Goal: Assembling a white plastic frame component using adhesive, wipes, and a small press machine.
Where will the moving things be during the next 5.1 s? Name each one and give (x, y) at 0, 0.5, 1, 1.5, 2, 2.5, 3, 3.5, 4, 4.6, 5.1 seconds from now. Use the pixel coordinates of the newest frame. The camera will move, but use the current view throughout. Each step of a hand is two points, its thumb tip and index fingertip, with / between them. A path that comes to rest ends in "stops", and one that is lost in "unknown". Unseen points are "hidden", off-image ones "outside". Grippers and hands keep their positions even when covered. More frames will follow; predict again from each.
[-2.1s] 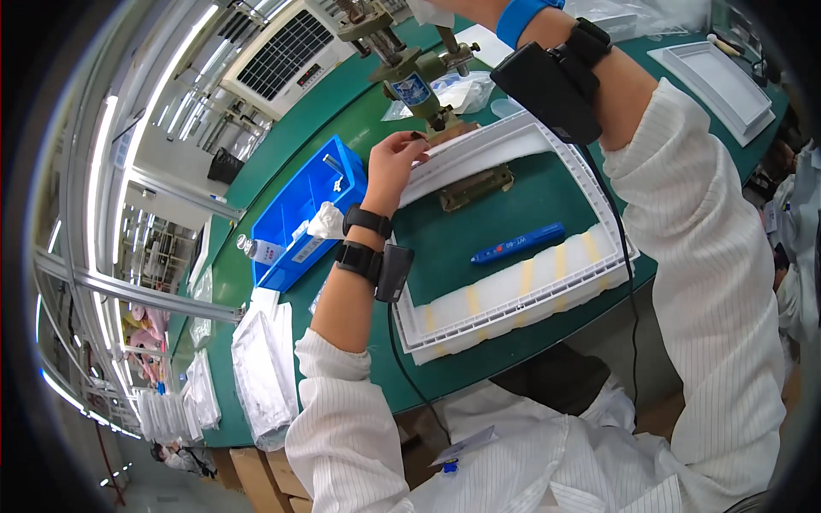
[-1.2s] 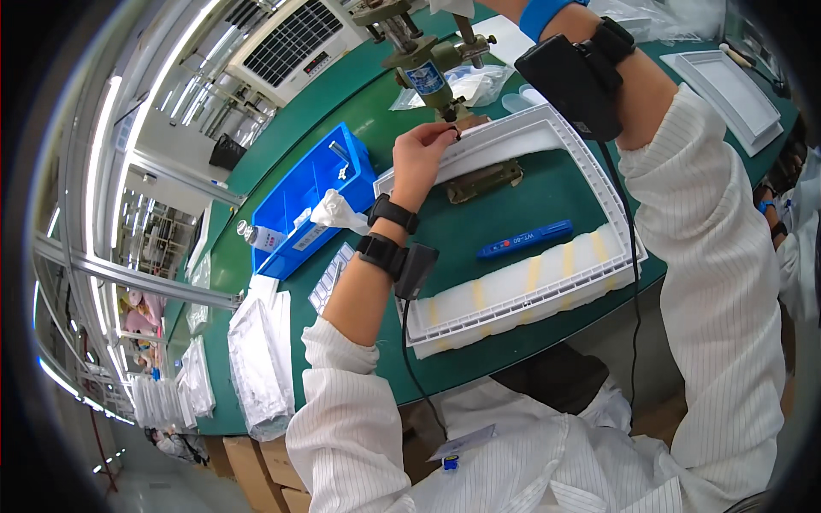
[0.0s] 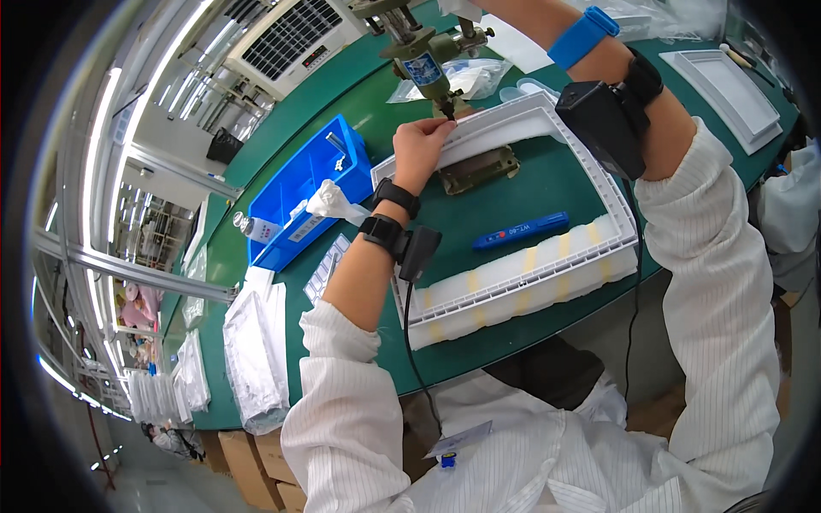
white rectangular plastic frame: (507, 214) (511, 215) (509, 216) (508, 216) (508, 216) (510, 213) (510, 213) (510, 212) (510, 212) (513, 211) (522, 206)
press lever with white cloth wrap: (460, 9) (463, 14) (468, 28) (470, 42) (467, 35) (479, 52) (480, 58) (493, 93) (514, 79) (526, 100) (534, 96)
small black piece: (453, 119) (455, 121) (453, 121) (452, 121) (453, 122) (454, 123) (458, 119) (461, 119) (459, 120) (464, 121) (471, 117)
left hand: (452, 123)/(445, 122) (455, 126)/(448, 122) (454, 125)/(446, 122) (452, 124)/(448, 123) (454, 125)/(448, 122) (457, 126)/(450, 121) (459, 121)/(453, 119) (462, 123)/(455, 119) (461, 124)/(453, 122) (463, 125)/(457, 121) (468, 123)/(462, 120)
right hand: outside outside outside outside outside outside outside (526, 90)/(499, 95) (528, 164)/(531, 166) (524, 178)/(534, 174) (526, 179)/(533, 175)

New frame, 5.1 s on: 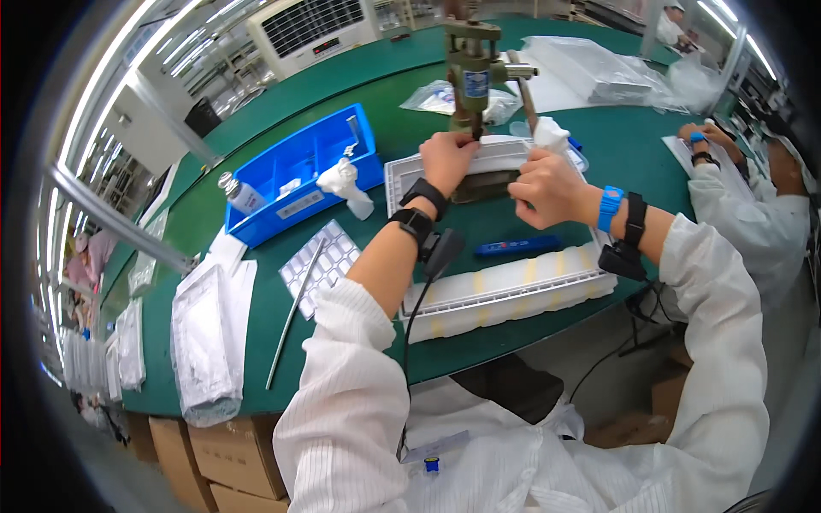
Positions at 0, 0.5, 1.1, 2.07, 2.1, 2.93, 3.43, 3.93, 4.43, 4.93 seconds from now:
white rectangular plastic frame: (507, 227) (497, 228) (495, 228) (496, 228) (497, 229) (495, 239) (497, 236) (516, 243) (491, 242) (494, 243)
press lever with white cloth wrap: (545, 133) (532, 137) (527, 13) (496, 14) (496, 14) (496, 14) (496, 14) (520, 7) (512, 16) (531, 22)
small black piece: (477, 140) (464, 144) (466, 141) (423, 157) (422, 158) (403, 355) (437, 167) (502, 137) (467, 140) (470, 140)
left hand: (474, 144)/(468, 140) (465, 145)/(455, 142) (465, 142)/(459, 139) (417, 163)/(410, 160) (417, 165)/(410, 162) (403, 366)/(409, 358) (438, 180)/(435, 176) (477, 143)/(469, 142) (469, 143)/(460, 141) (470, 145)/(465, 140)
right hand: (523, 202)/(530, 199) (515, 203)/(526, 201) outside (615, 241)/(620, 241) (621, 239)/(625, 240) (524, 149)/(523, 140) (533, 57)/(531, 59) outside outside outside

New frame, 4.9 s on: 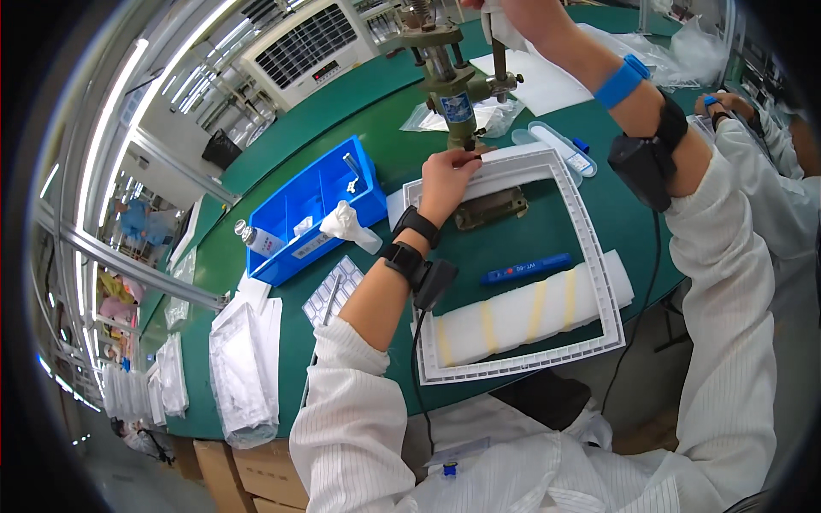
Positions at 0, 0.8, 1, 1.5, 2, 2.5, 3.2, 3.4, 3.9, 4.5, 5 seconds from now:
press lever with white cloth wrap: (503, 28) (539, 116) (536, 112) (540, 141) (543, 134) (533, 139) (530, 137) (532, 138) (530, 137) (528, 136) (526, 114)
right hand: outside (546, 82)/(539, 84) (545, 72)/(537, 75) (552, 127)/(548, 131) (561, 108)/(554, 113) (562, 177)/(542, 184) (543, 209)/(551, 211) (536, 210)/(544, 210) (540, 212)/(546, 211) (541, 212)/(547, 211) (560, 178)/(569, 174)

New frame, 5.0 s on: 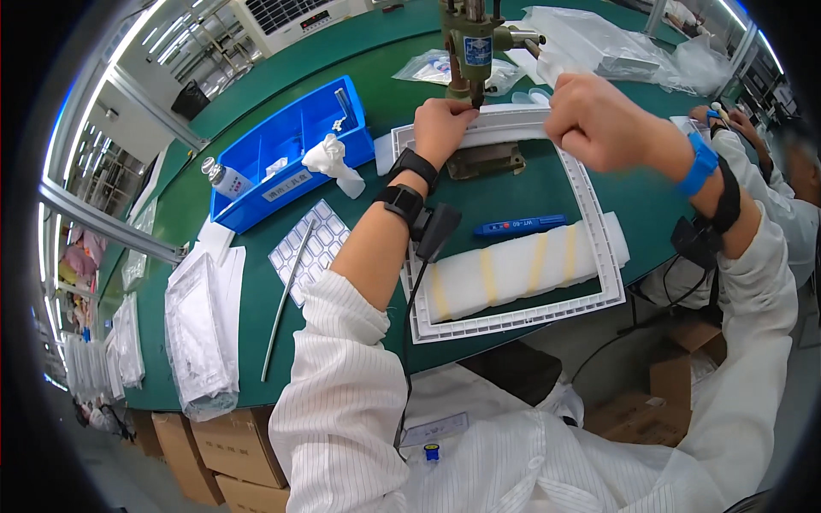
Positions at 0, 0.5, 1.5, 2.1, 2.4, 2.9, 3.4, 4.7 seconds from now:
white rectangular plastic frame: (505, 221) (507, 221) (516, 205) (519, 201) (519, 205) (491, 221) (493, 219) (544, 245)
press lever with white cloth wrap: (553, 68) (558, 63) (549, 101) (550, 99) (547, 101) (529, 88) outside outside
small black piece: (476, 109) (479, 109) hidden hidden hidden hidden (457, 100) (403, 300)
left hand: (475, 113)/(469, 108) (477, 112)/(471, 107) (482, 112)/(481, 107) (487, 112)/(483, 107) (484, 113)/(481, 109) (465, 113)/(460, 110) (456, 104)/(450, 105) (404, 309)/(407, 298)
right hand: (575, 136)/(584, 133) (584, 114)/(589, 115) (554, 164)/(556, 159) (546, 164)/(540, 157) (544, 166)/(538, 158) (541, 161)/(548, 160) outside (663, 191)/(648, 213)

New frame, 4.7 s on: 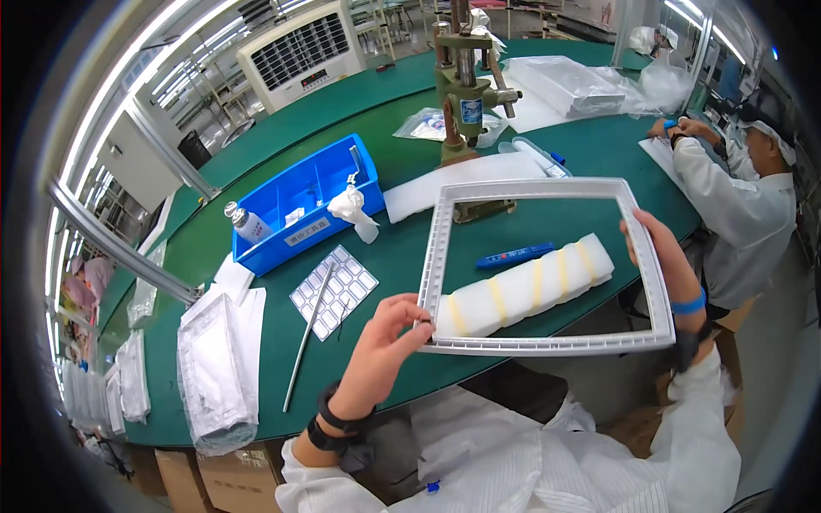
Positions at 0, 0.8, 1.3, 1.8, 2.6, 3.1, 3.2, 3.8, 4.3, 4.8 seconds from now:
white rectangular plastic frame: (541, 267) (501, 239) (504, 242) stops
press lever with white cloth wrap: (484, 36) (484, 36) (484, 36) (486, 46) (558, 66) (553, 77) (552, 76) (562, 88) (556, 87) (561, 105)
small black piece: (427, 322) (439, 301) (469, 161) stops
left hand: (429, 329)/(430, 320) (440, 305)/(440, 298) (470, 165)/(461, 160) stops
right hand: (638, 209)/(627, 230) (569, 175)/(561, 192) (508, 35)/(504, 38) outside/(461, 7) (543, 25)/(536, 32) (546, 33)/(539, 41) (546, 33)/(539, 41) (554, 48)/(547, 55) (549, 44)/(542, 50) (560, 81)/(553, 88)

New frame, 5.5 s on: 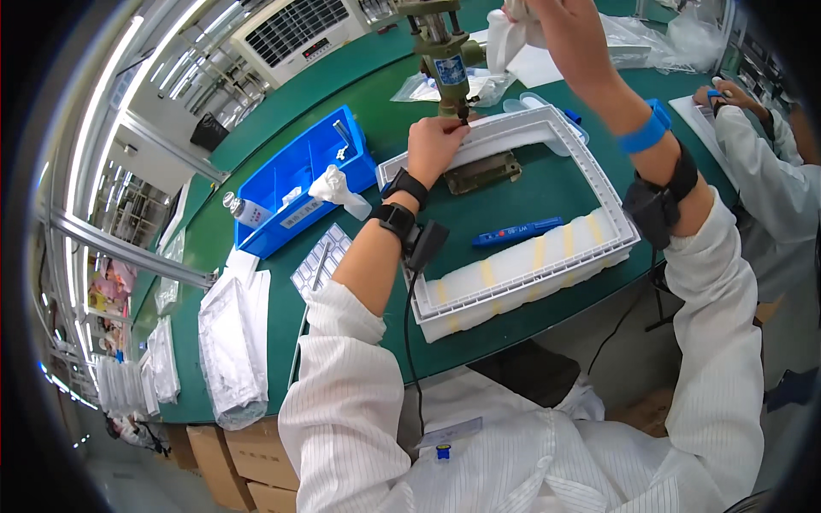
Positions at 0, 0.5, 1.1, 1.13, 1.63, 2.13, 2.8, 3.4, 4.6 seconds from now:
press lever with white cloth wrap: (508, 36) (508, 36) (508, 39) (508, 38) (510, 39) (520, 65) (525, 83) (523, 100) (521, 106)
right hand: outside outside outside outside outside (547, 43)/(538, 49) (552, 129)/(532, 133) (536, 167)/(546, 167) (522, 171)/(530, 171)

